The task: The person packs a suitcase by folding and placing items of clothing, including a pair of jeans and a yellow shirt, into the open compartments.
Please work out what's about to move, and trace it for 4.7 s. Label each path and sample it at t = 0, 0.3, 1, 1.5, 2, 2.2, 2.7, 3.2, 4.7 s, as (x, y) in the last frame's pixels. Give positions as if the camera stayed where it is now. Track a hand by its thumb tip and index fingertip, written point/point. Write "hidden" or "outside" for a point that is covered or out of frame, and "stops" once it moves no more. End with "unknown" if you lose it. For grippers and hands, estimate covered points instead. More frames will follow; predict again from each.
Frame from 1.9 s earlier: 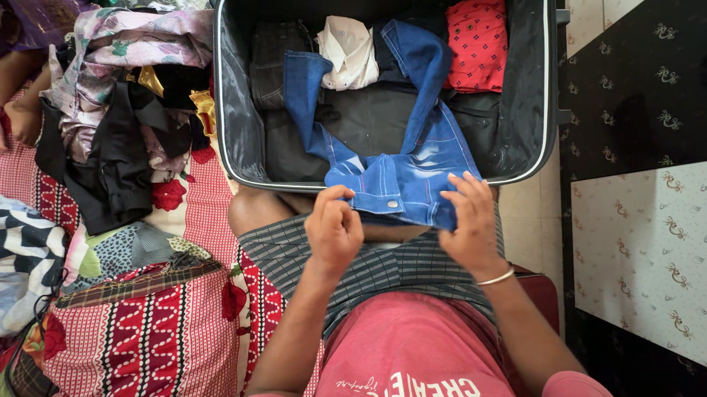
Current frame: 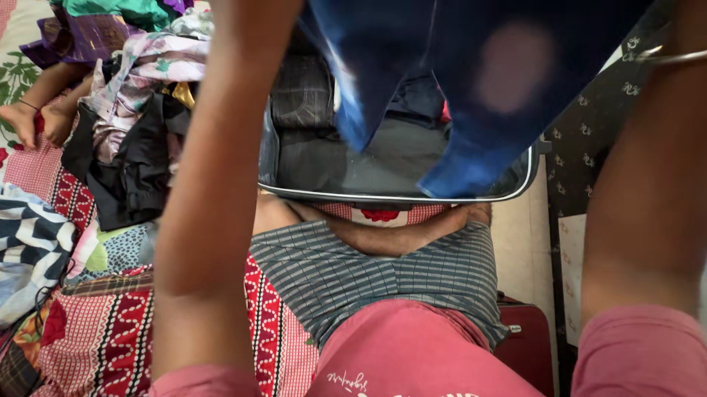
blue jeans with faded patches: hidden (427, 74) (408, 158) (415, 170) (420, 174) (421, 175) (424, 172) (412, 153) (418, 146)

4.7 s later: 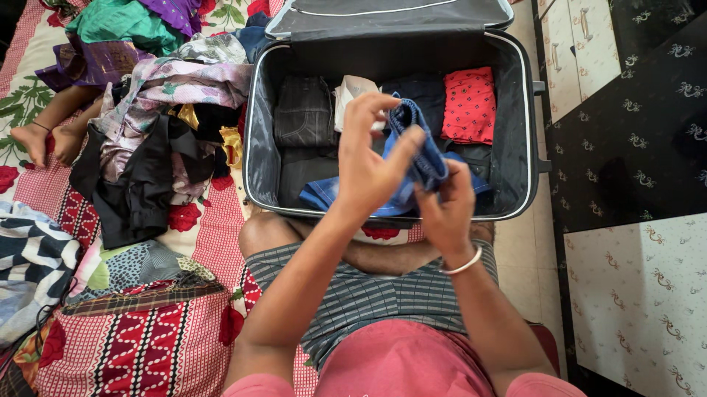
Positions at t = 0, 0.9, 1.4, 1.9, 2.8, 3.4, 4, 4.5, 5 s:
blue jeans with faded patches: (413, 163) (433, 121) (356, 81) (303, 93) (368, 173) (365, 164) (366, 165) (363, 163) (355, 164)
left hand: (408, 129)/(393, 103) (435, 75)/(432, 45) unknown
right hand: (416, 186)/(432, 164) (429, 163)/(444, 147) (436, 182)/(433, 172) (467, 188)/(463, 179) (472, 172)/(478, 170) (460, 163)/(470, 155) (478, 170)/(484, 170) (475, 164)/(476, 165) (467, 175)/(474, 175)

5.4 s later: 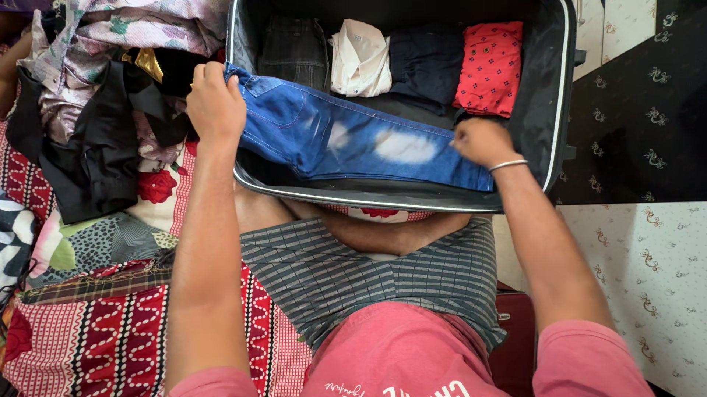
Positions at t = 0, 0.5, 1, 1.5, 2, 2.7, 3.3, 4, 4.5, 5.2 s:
blue jeans with faded patches: (353, 137) (356, 138) (358, 141) (359, 141) (360, 142) (369, 139) (363, 138) (339, 141) stops
left hand: (235, 78)/(222, 72) (236, 80)/(223, 74) (235, 82)/(223, 75) (237, 83)/(224, 76) (236, 84)/(224, 78) (250, 91)/(240, 85) (253, 102)/(244, 96) (257, 107)/(247, 100) (256, 106)/(247, 100) (263, 111)/(255, 104)
right hand: (454, 146)/(458, 136) (431, 182)/(433, 171) (436, 186)/(437, 178) (466, 148)/(473, 128) (479, 142)/(486, 129) (489, 117)/(508, 102) (458, 117)/(469, 98) (383, 121)/(392, 105) (368, 125)/(378, 110) (398, 137)/(400, 137)

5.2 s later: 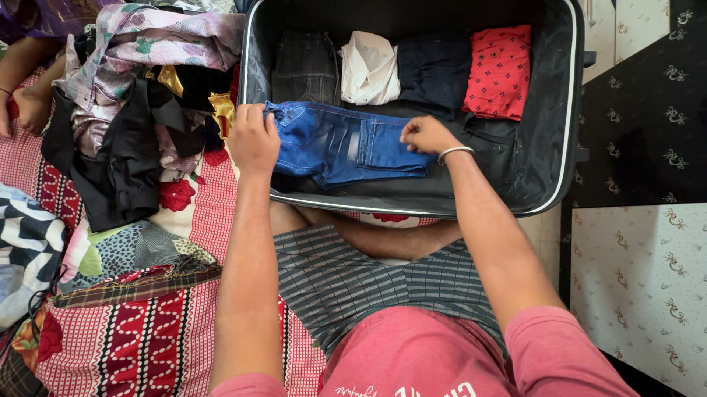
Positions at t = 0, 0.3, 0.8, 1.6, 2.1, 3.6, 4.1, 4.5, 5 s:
blue jeans with faded patches: (347, 142) (349, 145) (334, 142) (332, 139) (335, 139) (367, 143) (370, 142) (373, 141) (366, 130)
left hand: (271, 116)/(263, 110) (282, 121)/(280, 104) (379, 152)/(364, 141) (365, 148)/(359, 147) (366, 150)/(347, 144) (430, 191)/(447, 161) (425, 184)/(435, 159) (314, 109)/(310, 91) (258, 111)/(246, 91)
right hand: (404, 140)/(406, 139) (421, 142)/(429, 135) (415, 176)/(425, 161) (417, 174)/(420, 158) (423, 168)/(430, 162) (500, 134)/(510, 123) (506, 135)/(514, 125) (507, 133)/(517, 123) (502, 144)/(507, 138)

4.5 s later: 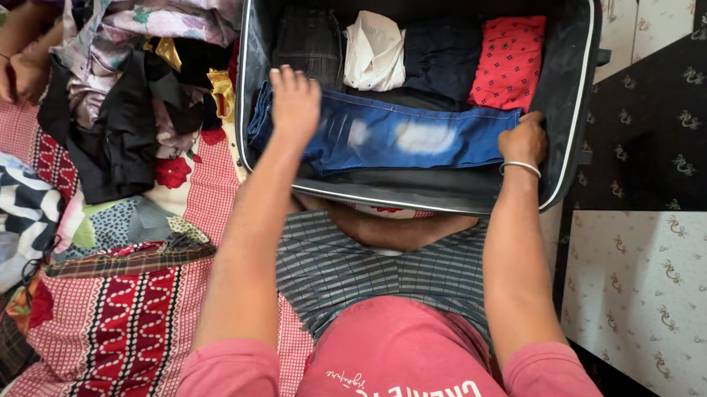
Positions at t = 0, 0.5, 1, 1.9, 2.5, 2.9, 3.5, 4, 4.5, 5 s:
blue jeans with faded patches: (373, 133) (366, 122) (365, 135) (381, 142) (347, 132) (343, 106) (365, 130) (347, 139) (342, 139) (349, 138)
left hand: (314, 98)/(311, 79) (255, 98)/(243, 77) (259, 96)/(242, 79) (287, 135)/(267, 122) (207, 121)/(203, 110) (193, 70)/(195, 66) (239, 103)/(227, 104) (224, 122)/(213, 131) (211, 127)/(210, 141) (224, 126)/(220, 136)
right hand: (513, 132)/(525, 121) (508, 142)/(514, 136) (507, 140)/(518, 134) (500, 117)/(513, 117) (513, 117)/(525, 119) (523, 103)/(530, 110) (529, 100)/(535, 106) (494, 133)/(501, 126) (491, 134)/(508, 130) (482, 145)/(497, 142)

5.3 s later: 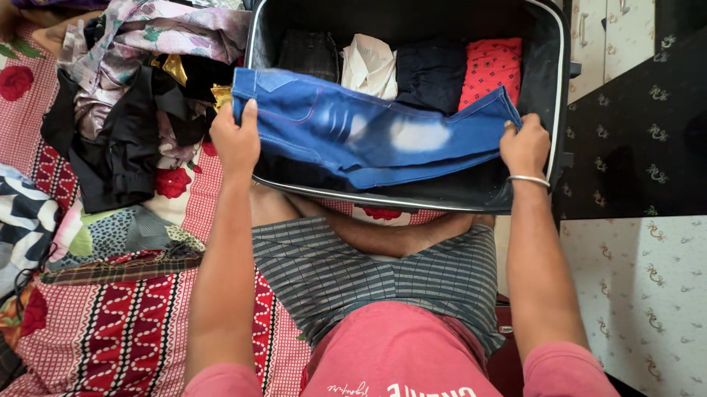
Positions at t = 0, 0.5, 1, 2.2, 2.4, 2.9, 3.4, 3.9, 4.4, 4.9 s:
blue jeans with faded patches: (370, 132) (373, 136) (378, 140) (388, 147) (384, 152) (361, 153) (346, 152) (348, 152) (348, 149) (360, 151)
left hand: (252, 102)/(247, 114) (278, 103)/(271, 85) (356, 166)/(350, 158) (346, 159)/(323, 135) (355, 164)/(351, 135) (353, 154)/(345, 138) (366, 140)/(357, 161) (352, 148)/(347, 140) (353, 161)/(340, 155) (356, 149)/(339, 148)
right hand: (505, 125)/(517, 126) (501, 140)/(514, 140) (505, 141)/(516, 141) (529, 140)/(539, 138) (509, 141)/(518, 140) (413, 148)/(422, 141) (370, 155)/(378, 147) (365, 161)/(370, 152) (423, 149)/(438, 145) (432, 155)/(442, 153)

